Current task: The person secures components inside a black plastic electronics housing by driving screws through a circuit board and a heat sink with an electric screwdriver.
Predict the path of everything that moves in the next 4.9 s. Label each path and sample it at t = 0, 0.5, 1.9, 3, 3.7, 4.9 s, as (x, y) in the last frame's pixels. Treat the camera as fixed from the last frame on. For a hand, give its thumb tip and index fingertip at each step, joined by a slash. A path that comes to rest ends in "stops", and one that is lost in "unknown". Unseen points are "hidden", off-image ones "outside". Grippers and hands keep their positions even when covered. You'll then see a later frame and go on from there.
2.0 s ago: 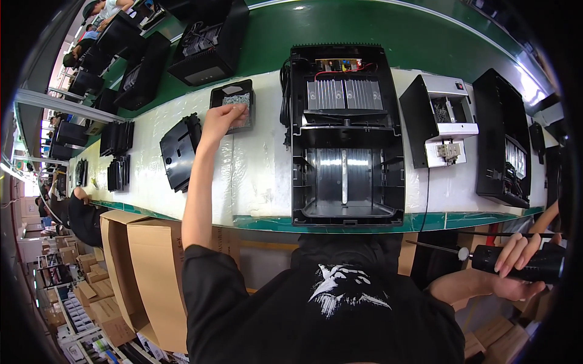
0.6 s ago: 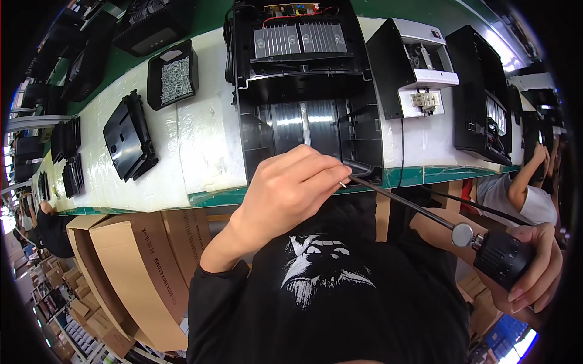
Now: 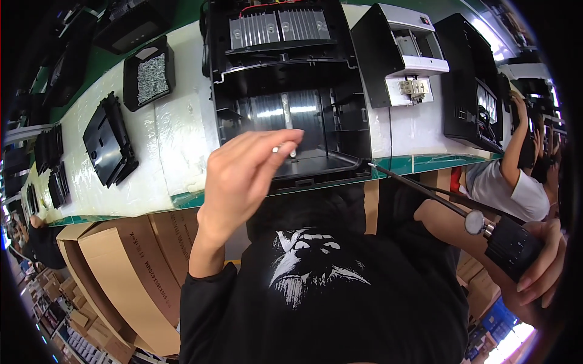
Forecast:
electric screwdriver: (513, 248) (470, 210) (505, 248) (472, 265) (457, 263) (506, 264)
small bunch of silver screws: (276, 149) (256, 153) (189, 167) (315, 246) (202, 176) (249, 224)
left hand: (293, 150)/(298, 136) (275, 146)/(275, 130) (204, 163)/(234, 144) (319, 258)/(344, 249) (204, 171)/(219, 156) (264, 214)/(259, 197)
right hand: (530, 310)/(535, 304) (476, 326)/(494, 267) (523, 304)/(529, 271) (487, 351)/(514, 340) outside/(498, 334) (529, 317)/(536, 297)

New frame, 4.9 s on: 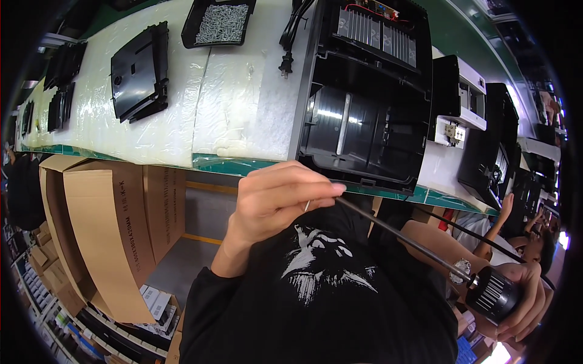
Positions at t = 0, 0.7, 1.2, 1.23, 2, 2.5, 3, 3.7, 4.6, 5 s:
black plastic electronics housing: (366, 98) (366, 98) (366, 98) (366, 98) (366, 98) (366, 98) (366, 98) (366, 98) (419, 87) (527, 55)
electric screwdriver: (494, 294) (478, 285) (402, 257) (400, 255) (335, 230) (379, 263) (507, 250) (461, 149) (454, 156) (454, 156)
small bunch of silver screws: (307, 206) (261, 164) (269, 137) (269, 137) (281, 127) (280, 105) hidden hidden hidden hidden
left hand: (324, 200)/(330, 182) (282, 159)/(288, 147) (283, 129)/(297, 126) (284, 129)/(298, 126) (288, 118)/(304, 112) (289, 94)/(300, 90) (210, 20)/(209, 7) (279, 49)/(266, 19) (304, 115)/(304, 107) (458, 9)/(474, 30)
right hand: (507, 339)/(514, 324) (497, 353)/(502, 331) (409, 344)/(433, 304) (402, 337)/(427, 301) (367, 276)/(330, 238) (444, 343)/(465, 182) (518, 248)/(524, 220) (449, 154)/(471, 153) (454, 250)/(485, 176) unknown

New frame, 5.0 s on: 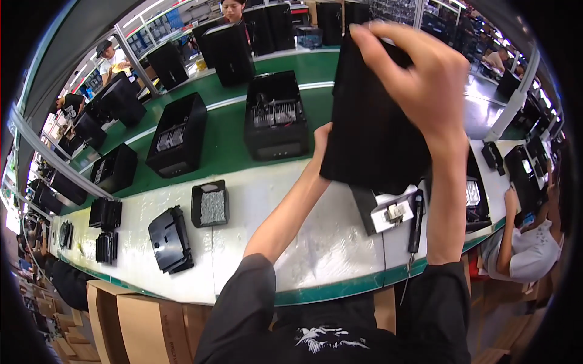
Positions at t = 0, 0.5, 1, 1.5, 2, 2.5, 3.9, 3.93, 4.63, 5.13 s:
black plastic electronics housing: (378, 114) (344, 72) (354, 74) stops
black plastic electronics housing: (276, 116) (276, 116) (276, 116) (276, 116) (276, 116) (276, 116) (276, 116) (276, 116) (301, 112) (291, 209)
left hand: (336, 123)/(358, 124) (351, 80)/(365, 78) (324, 85)/(335, 83) (261, 324)/(270, 325) (267, 311)/(273, 311) (284, 314)/(289, 316) (278, 311)/(286, 304) (282, 299)/(291, 293) (299, 128)/(304, 113) (295, 280)/(307, 270)
right hand: (367, 51)/(376, 26) (344, 276)/(346, 261) (342, 263)/(343, 251) (346, 261)/(346, 248) (349, 266)/(349, 248) (353, 284)/(360, 262) (294, 343)/(278, 347) (290, 362)/outside (328, 267)/(335, 251) (358, 251)/(363, 239)

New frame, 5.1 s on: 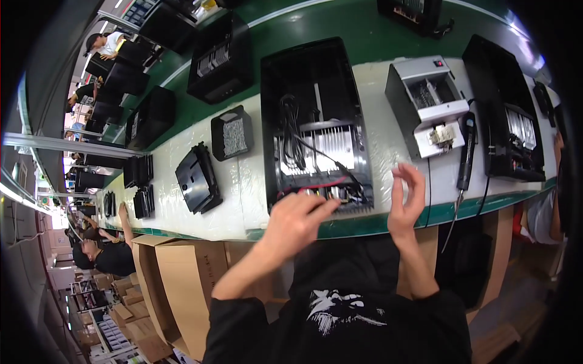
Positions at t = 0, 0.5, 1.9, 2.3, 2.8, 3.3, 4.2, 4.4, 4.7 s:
black plastic electronics housing: (314, 127) (312, 162) (320, 166) (320, 169) (320, 173) (317, 159) stops
black plastic divider panel: (197, 178) (197, 178) (197, 178) (197, 178) (197, 178) (197, 178) (196, 173) (193, 159) (311, 145)
bundled black power cord: (291, 132) (285, 122) (405, 226) (386, 226) (387, 232) hidden hidden hidden hidden
left hand: (321, 213)/(335, 202) (329, 256)/(339, 250) (365, 235)/(370, 219) (356, 234)/(361, 224) (360, 235)/(363, 230) (266, 181)/(258, 164) (204, 170)/(177, 163) (210, 175)/(176, 159) (288, 193)/(274, 150)
right hand: (397, 181)/(403, 165) (293, 157)/(299, 146) (391, 272)/(389, 272) (382, 246)/(393, 242) (388, 242)/(395, 239) (416, 217)/(412, 211) (369, 172)/(368, 166) (359, 161)/(358, 149) (336, 157)/(341, 109)

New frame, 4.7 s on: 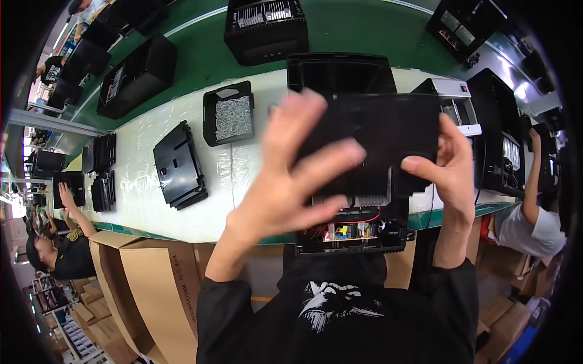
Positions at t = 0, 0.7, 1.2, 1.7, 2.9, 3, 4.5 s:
electric screwdriver: (464, 173) (464, 173) (464, 173) (464, 173) (468, 163) (467, 164) (504, 272)
black plastic divider panel: (369, 144) (355, 127) (348, 133) (347, 134) (357, 142) stops
left hand: (334, 196)/(355, 145) (284, 125)/(290, 110) (281, 133)/(287, 122) (284, 132)/(287, 116) (303, 155)/(326, 145) (301, 160)/(323, 151) (243, 120)/(242, 110)
right hand: (404, 163)/(410, 114) (396, 140)/(412, 123) (384, 138)/(400, 123) (382, 139)/(402, 120) (459, 171)/(478, 165) (458, 175)/(478, 166) (527, 305)/(531, 294)

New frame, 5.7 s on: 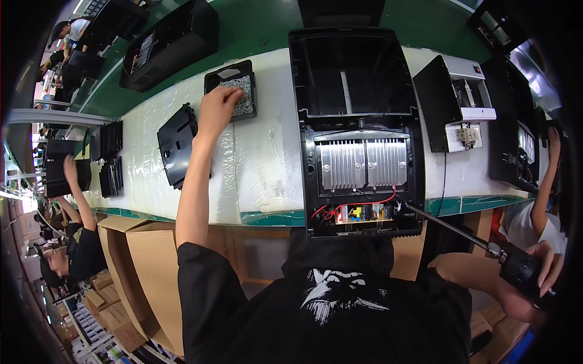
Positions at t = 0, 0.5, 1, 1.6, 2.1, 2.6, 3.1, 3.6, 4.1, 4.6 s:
electric screwdriver: (522, 269) (511, 296) (511, 311) (504, 319) (498, 309) (470, 282) (469, 268) (480, 281) (509, 319) (499, 318)
small bunch of silver screws: (239, 93) (320, 151) (370, 209) (389, 218) (374, 193) (369, 193) (372, 190) (368, 194) (367, 215) (374, 230)
left hand: (240, 92)/(239, 88) (320, 157)/(325, 145) (361, 210)/(374, 195) (380, 226)/(389, 219) (357, 202)/(376, 191) (359, 200)/(369, 191) (357, 192)/(368, 183) (360, 200)/(367, 188) (361, 213)/(363, 203) (361, 235)/(368, 228)

